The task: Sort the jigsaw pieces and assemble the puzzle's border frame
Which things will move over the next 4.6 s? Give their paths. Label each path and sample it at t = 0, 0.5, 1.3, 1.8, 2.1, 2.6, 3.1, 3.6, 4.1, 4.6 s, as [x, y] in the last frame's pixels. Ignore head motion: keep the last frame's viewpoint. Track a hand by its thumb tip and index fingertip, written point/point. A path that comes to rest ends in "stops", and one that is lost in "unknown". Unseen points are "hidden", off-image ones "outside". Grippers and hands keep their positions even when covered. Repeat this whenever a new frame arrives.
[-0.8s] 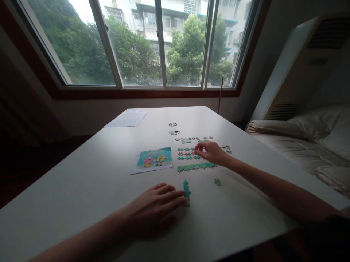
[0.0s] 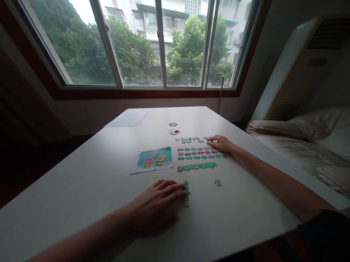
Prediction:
short green jigsaw edge strip: [186, 197] [186, 197] [186, 197] [186, 197] [186, 197] [186, 197] [185, 198] [183, 198] [179, 189] [179, 189]
teal jigsaw edge piece: [186, 184] [186, 184] [186, 184] [186, 184] [186, 184] [186, 184] [183, 186] [181, 187] [178, 179] [178, 179]
teal jigsaw edge piece: [208, 143] [209, 143] [187, 170] [183, 180] [183, 179] [184, 180] [182, 180] [179, 181] [176, 174] [177, 174]
left hand: [176, 219]/[190, 195] [177, 220]/[190, 197] [175, 221]/[188, 198] [175, 221]/[188, 199] [175, 221]/[189, 198] [175, 220]/[189, 198] [174, 215]/[186, 194] [167, 181]/[172, 170] [168, 182]/[174, 171] [168, 183]/[175, 171]
right hand: [210, 144]/[208, 141] [209, 145]/[207, 143] [189, 173]/[186, 170] [184, 179]/[183, 177] [184, 177]/[183, 177] [188, 176]/[188, 176] [186, 180]/[186, 179] [184, 179]/[183, 179] [180, 174]/[181, 174] [180, 174]/[180, 173]

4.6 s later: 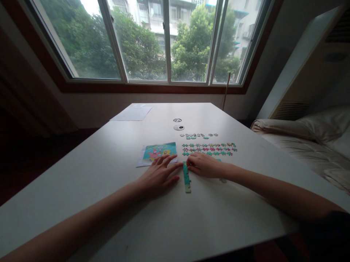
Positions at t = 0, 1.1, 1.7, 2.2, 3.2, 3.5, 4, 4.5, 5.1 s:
short green jigsaw edge strip: [188, 183] [189, 181] [191, 181] [195, 178] [191, 179] [189, 178] [187, 179] stops
light green jigsaw corner piece: [223, 180] [225, 179] [223, 179] [223, 179] [223, 179] [223, 179] [223, 179] [223, 179] [208, 184]
left hand: [177, 177]/[184, 165] [183, 202]/[193, 190] [188, 203]/[197, 191] [225, 217]/[228, 199] [189, 173]/[192, 162] [187, 172]/[190, 162] [204, 189]/[208, 173] [237, 213]/[235, 192] [211, 220]/[218, 199]
right hand: [189, 168]/[189, 168] [226, 175]/[226, 172] [223, 158]/[224, 158] [210, 137]/[209, 135] [214, 149]/[214, 147] [216, 159]/[216, 155] [212, 140]/[212, 139] [210, 142]/[210, 140] [208, 147]/[208, 146]

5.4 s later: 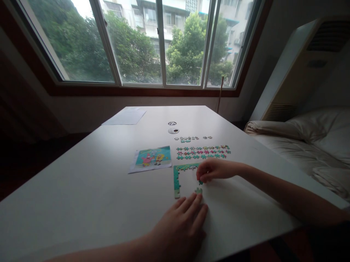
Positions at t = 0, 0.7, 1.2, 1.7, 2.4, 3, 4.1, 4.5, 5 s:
teal jigsaw edge piece: [200, 182] [200, 187] [201, 186] [201, 187] [200, 188] [202, 190] stops
teal jigsaw edge piece: [183, 141] [183, 141] [183, 141] [183, 141] [183, 141] [183, 142] [195, 166] [205, 188] [206, 190]
left hand: [202, 231]/[208, 209] [203, 233]/[209, 210] [204, 232]/[210, 210] [205, 232]/[208, 210] [202, 234]/[205, 210] [202, 238]/[207, 212] [201, 237]/[207, 212] [203, 239]/[207, 213] [204, 237]/[208, 212]
right hand: [202, 182]/[200, 183] [200, 188]/[196, 183] [203, 184]/[200, 182] [203, 190]/[203, 186] [193, 143]/[189, 143] [184, 145]/[182, 143] [197, 170]/[195, 166] [207, 192]/[205, 188] [206, 194]/[205, 188]

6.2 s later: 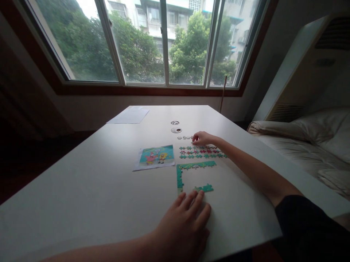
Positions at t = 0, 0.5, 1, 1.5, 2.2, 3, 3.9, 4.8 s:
light green jigsaw corner piece: [199, 189] [198, 189] [199, 189] [199, 190] [199, 191] [225, 200] [233, 195] [228, 189]
teal jigsaw edge piece: [205, 188] [205, 188] [205, 188] [205, 188] [205, 189] [224, 193] [230, 189] [225, 183]
teal jigsaw edge piece: [210, 188] [210, 188] [210, 188] [210, 188] [211, 188] [222, 186] [227, 183] [222, 177]
teal jigsaw edge piece: [192, 141] [198, 148] [214, 184] [215, 186] [217, 186] [220, 180] [224, 176] [220, 172]
left hand: [207, 233]/[211, 208] [206, 233]/[210, 208] [208, 233]/[212, 209] [209, 233]/[212, 209] [206, 230]/[208, 205] [214, 247]/[223, 221] [181, 174]/[184, 168] [182, 175]/[185, 169]
right hand: [193, 145]/[193, 143] [198, 152]/[199, 150] [217, 187]/[215, 184] [215, 189]/[215, 186] [222, 186]/[222, 184] [222, 183]/[221, 178] [227, 180]/[222, 171] [219, 166]/[217, 164]

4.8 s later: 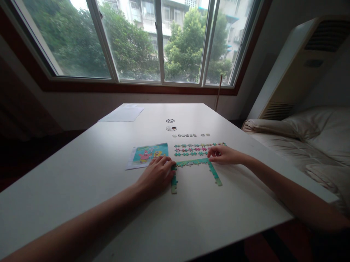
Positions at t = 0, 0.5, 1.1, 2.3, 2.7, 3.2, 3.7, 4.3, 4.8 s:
left hand: [173, 171]/[177, 165] [174, 170]/[177, 165] [173, 174]/[177, 164] [175, 187]/[177, 165] [176, 191]/[176, 164] stops
right hand: [210, 161]/[209, 159] [208, 161]/[209, 160] [217, 168]/[210, 159] [216, 174]/[208, 164] [220, 181]/[207, 159] stops

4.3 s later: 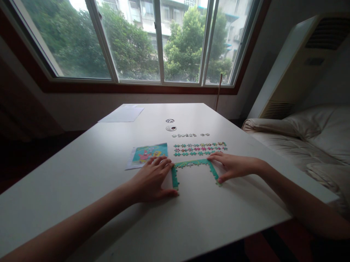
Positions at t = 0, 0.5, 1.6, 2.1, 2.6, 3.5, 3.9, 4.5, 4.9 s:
pale green jigsaw edge piece: [183, 135] [183, 135] [183, 135] [182, 135] [182, 135] [186, 187] [181, 190] [178, 191] [178, 191]
left hand: [177, 194]/[176, 166] [178, 195]/[176, 166] [166, 197]/[175, 194] [165, 198]/[173, 197] [164, 200]/[173, 198] [165, 200]/[173, 199] [165, 200]/[174, 198] [166, 201]/[178, 194] [168, 203]/[178, 194]
right hand: [222, 184]/[207, 160] [221, 183]/[207, 160] [190, 137]/[187, 136] [183, 138]/[182, 136] [182, 137]/[182, 134] [194, 187]/[193, 185] [191, 189]/[187, 190] [187, 190]/[184, 190] [187, 190]/[185, 191]

